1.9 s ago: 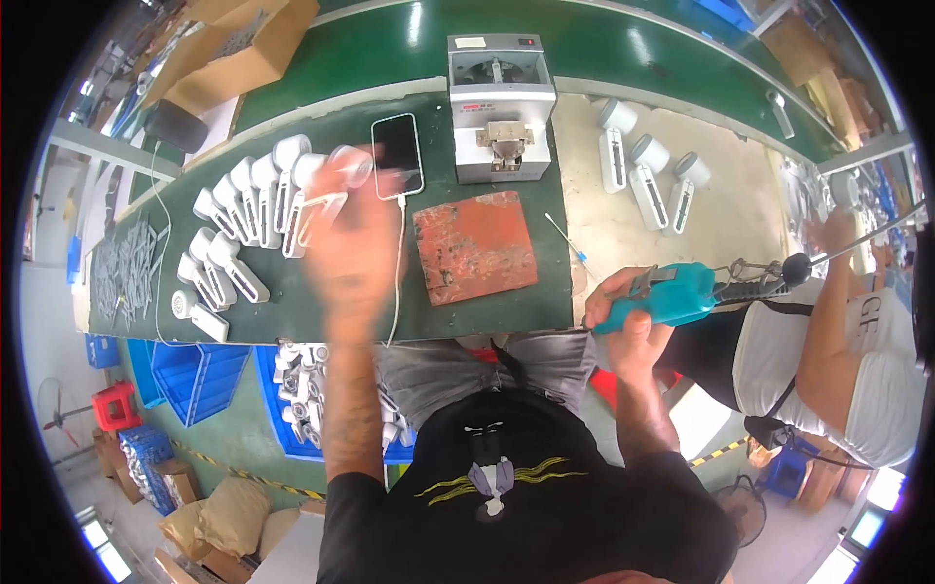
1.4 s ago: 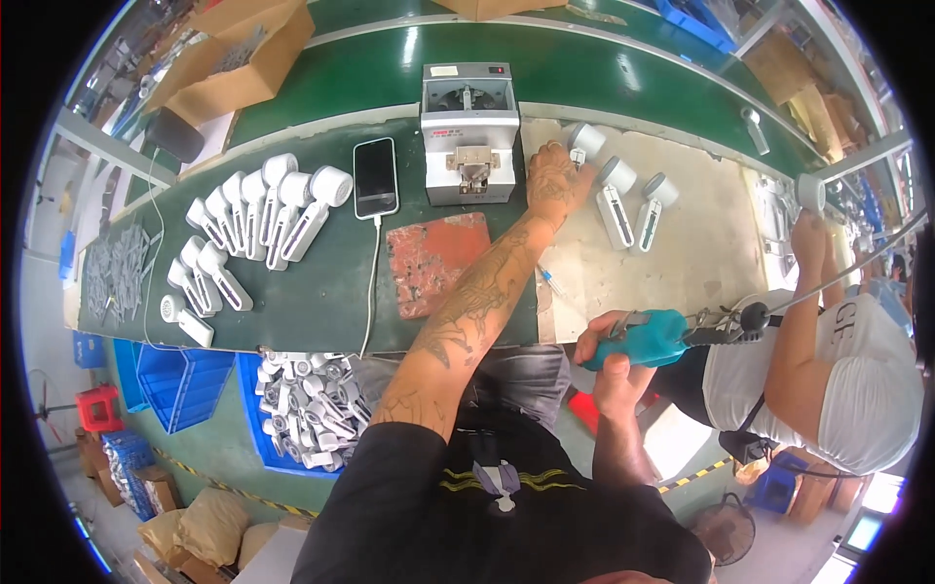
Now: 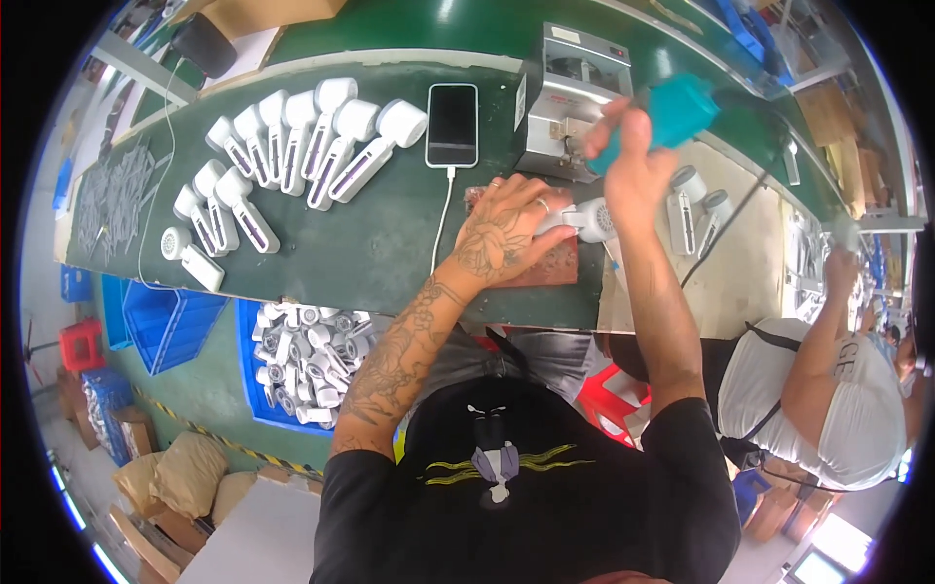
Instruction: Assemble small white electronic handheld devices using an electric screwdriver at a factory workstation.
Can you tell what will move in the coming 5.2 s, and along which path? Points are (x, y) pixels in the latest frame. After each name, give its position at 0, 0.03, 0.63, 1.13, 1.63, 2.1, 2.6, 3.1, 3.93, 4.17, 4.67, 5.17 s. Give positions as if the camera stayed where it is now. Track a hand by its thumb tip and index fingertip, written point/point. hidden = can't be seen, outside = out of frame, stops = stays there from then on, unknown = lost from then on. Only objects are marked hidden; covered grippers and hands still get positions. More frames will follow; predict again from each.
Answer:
teal electric screwdriver: (660, 121) (668, 127) (658, 160) (677, 146) (652, 116) (675, 187) (669, 186) (709, 308) (704, 329) (704, 340) (709, 312) (720, 224)
white handheld fan: (573, 222) (576, 221) (569, 225) (576, 223) (571, 222) (569, 222) (566, 221) (388, 203) (187, 257) stops
white handheld fan: (684, 206) (684, 206) (684, 206) (684, 206) (684, 206) (684, 206) (684, 206) (684, 206) (684, 206) (674, 194) (662, 209) (584, 230)
left hand: (570, 233)/(570, 200) (570, 232)/(570, 200) (571, 235)/(563, 205) (565, 230)/(570, 202) (560, 227)/(565, 201) (562, 229)/(559, 203) (564, 228)/(560, 204) (385, 250)/(357, 231) (500, 192)/(483, 157) (685, 211)/(642, 184) (650, 230)/(640, 207) (571, 246)/(566, 225)
right hand: (634, 105)/(608, 109) (638, 111)/(611, 116) (631, 152)/(607, 155) (652, 129)/(618, 126) (626, 105)/(605, 108) (654, 177)/(626, 171) (644, 187)/(615, 185) (728, 321)/(678, 271) (691, 355)/(650, 300) (693, 363)/(657, 311) (696, 324)/(680, 285) (717, 229)/(667, 185)

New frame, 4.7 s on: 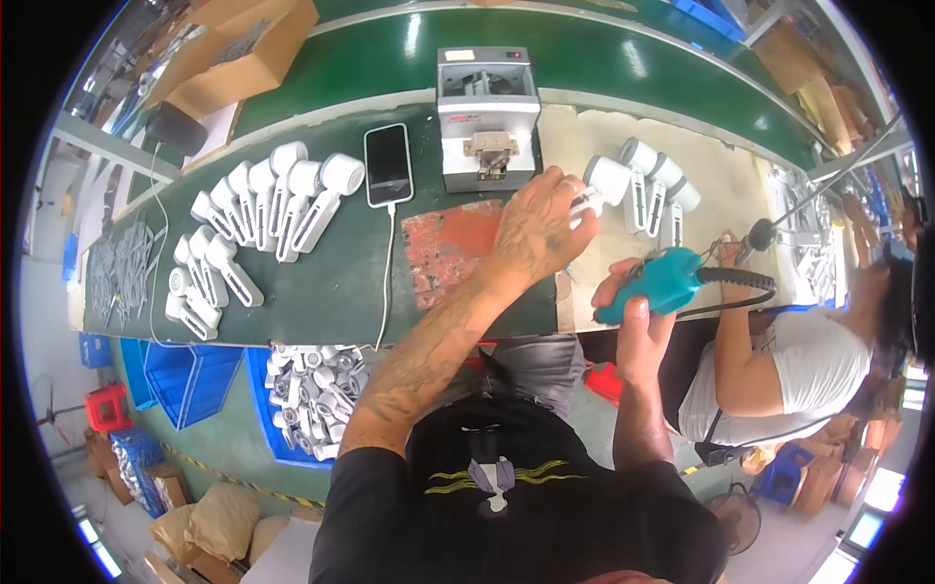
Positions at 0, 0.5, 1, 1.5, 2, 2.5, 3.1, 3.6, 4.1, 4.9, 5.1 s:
teal electric screwdriver: (654, 286) (625, 188) (539, 96) (564, 130) (554, 145) (542, 91) (576, 158) (573, 170) (579, 187) (609, 280) (588, 273)
white handheld fan: (592, 193) (510, 233) (504, 233) (504, 229) (500, 231) (503, 226) (500, 225) (499, 229) (504, 236) hidden hidden
left hand: (587, 217)/(573, 197) (505, 252)/(497, 233) (508, 246)/(503, 216) (508, 241)/(497, 212) (507, 242)/(493, 213) (496, 234)/(498, 207) (496, 233)/(499, 204) (496, 237)/(494, 210) (498, 255)/(495, 227) (205, 340)/(184, 348) (225, 251)/(188, 251)
right hand: (635, 301)/(622, 265) (612, 193)/(567, 166) (512, 92)/(498, 100) (534, 127)/(520, 133) (523, 146)/(514, 159) (510, 84)/(499, 96) (555, 151)/(536, 152) (539, 173)/(528, 177) (574, 182)/(545, 185) (619, 291)/(574, 262) (600, 282)/(554, 256)

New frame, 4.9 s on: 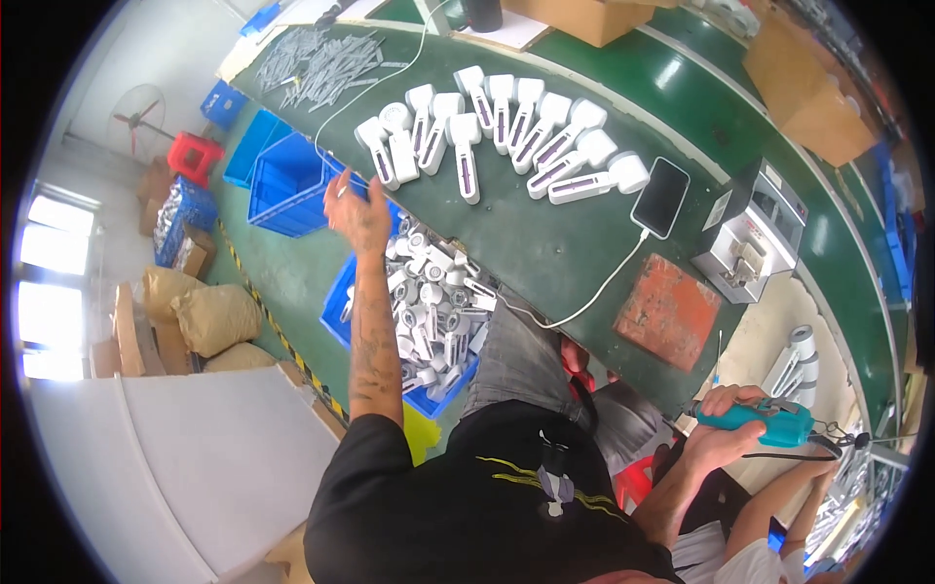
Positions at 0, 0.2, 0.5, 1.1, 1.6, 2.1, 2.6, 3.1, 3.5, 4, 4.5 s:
teal electric screwdriver: (757, 420) (755, 407) (743, 415) (747, 411) (744, 428) (743, 408) (741, 412) (750, 406) (738, 387) (733, 399) (731, 405)
bunch of white handheld fans: (524, 117) (524, 117) (524, 117) (524, 117) (512, 120) (411, 227) hidden hidden hidden hidden hidden
bunch of white handheld fans: (580, 161) (580, 161) (580, 161) (580, 161) (580, 161) (580, 161) (580, 161) (464, 244) (432, 276) hidden hidden
white handheld fan: (476, 96) (476, 96) (476, 96) (476, 96) (476, 96) (476, 96) (476, 96) (476, 96) (476, 96) (467, 118) hidden
left hand: (378, 180)/(350, 168) (470, 131)/(430, 98) (472, 137)/(428, 110) (476, 164)/(446, 132) (520, 147)/(502, 126) (426, 269)/(407, 261) (584, 194)/(562, 141) (486, 280)/(443, 259) (446, 295)/(420, 293) (472, 138)/(457, 128) (402, 267)/(384, 265)
right hand: (762, 434)/(741, 391) (763, 420)/(738, 377) (745, 428)/(723, 386) (747, 426)/(724, 381) (746, 440)/(725, 397) (745, 425)/(722, 379) (742, 430)/(721, 383) (766, 412)/(734, 380) (757, 394)/(719, 359) (752, 402)/(715, 373) (715, 408)/(705, 375)

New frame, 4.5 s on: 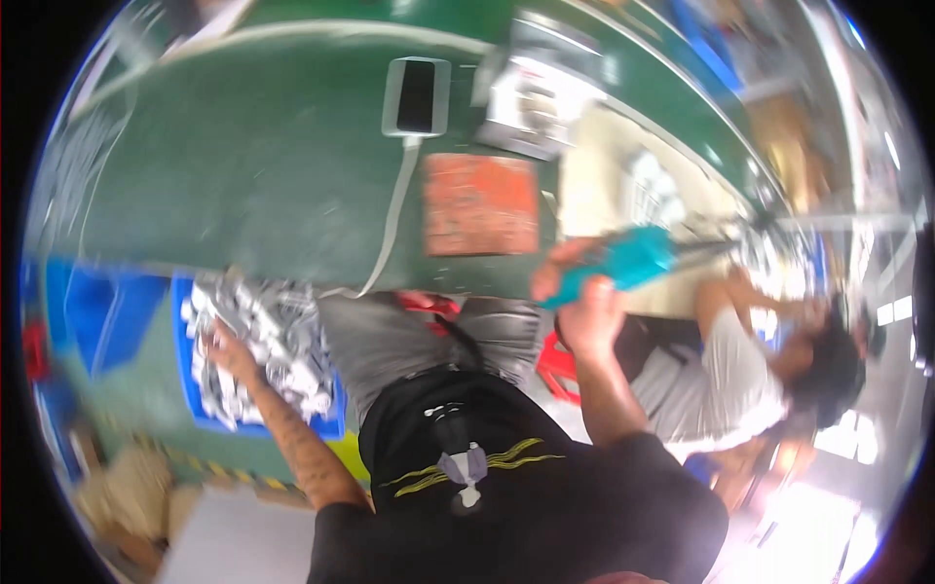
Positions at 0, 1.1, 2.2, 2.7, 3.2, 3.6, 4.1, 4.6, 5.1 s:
teal electric screwdriver: (614, 264) (618, 274) (692, 289) (694, 157) (635, 87) (652, 131) (637, 135) (639, 89) (666, 151)
white handheld fan: hidden hidden (677, 188) (583, 189) (559, 182) stops
left hand: (218, 321)/(205, 330) (273, 271)/(251, 276) (632, 200)/(628, 177) (534, 201)/(532, 180) (538, 214)/(537, 176) (539, 213)/(530, 178) (541, 212)/(525, 177) (533, 201)/(533, 172) (534, 198)/(537, 172)
right hand: (598, 278)/(564, 247) (639, 274)/(584, 224) (687, 298)/(664, 264) (698, 153)/(641, 123) (614, 76)/(587, 79) (644, 123)/(604, 116) (617, 129)/(585, 134) (616, 72)/(593, 71) (661, 143)/(611, 129)

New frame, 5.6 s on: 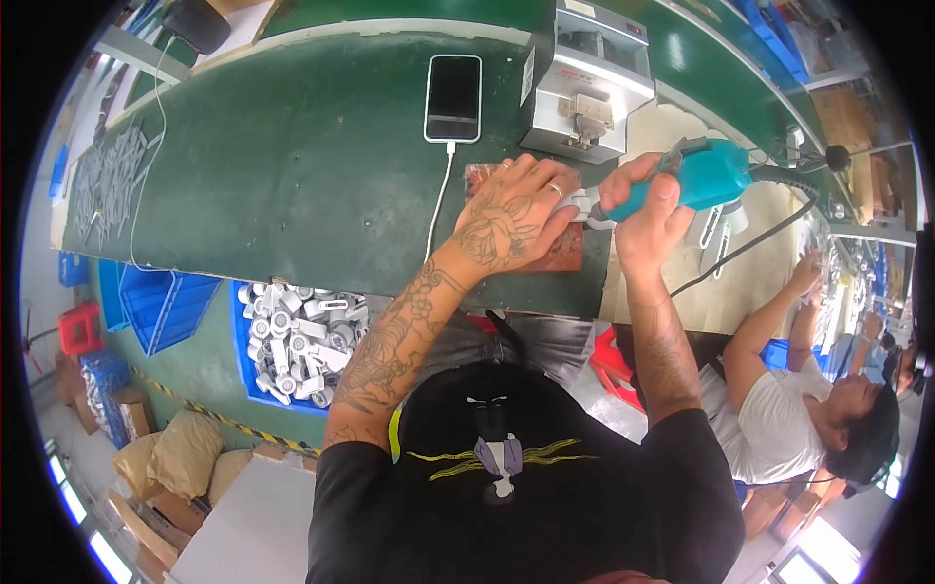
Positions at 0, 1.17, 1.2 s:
teal electric screwdriver: (684, 180) (720, 327) (717, 331)
white handheld fan: (580, 206) (303, 113) (303, 113)
left hand: (566, 214)/(572, 186) (707, 221)/(689, 191) (717, 223)/(696, 195)
right hand: (672, 178)/(633, 170) (710, 351)/(675, 294) (708, 350)/(673, 295)

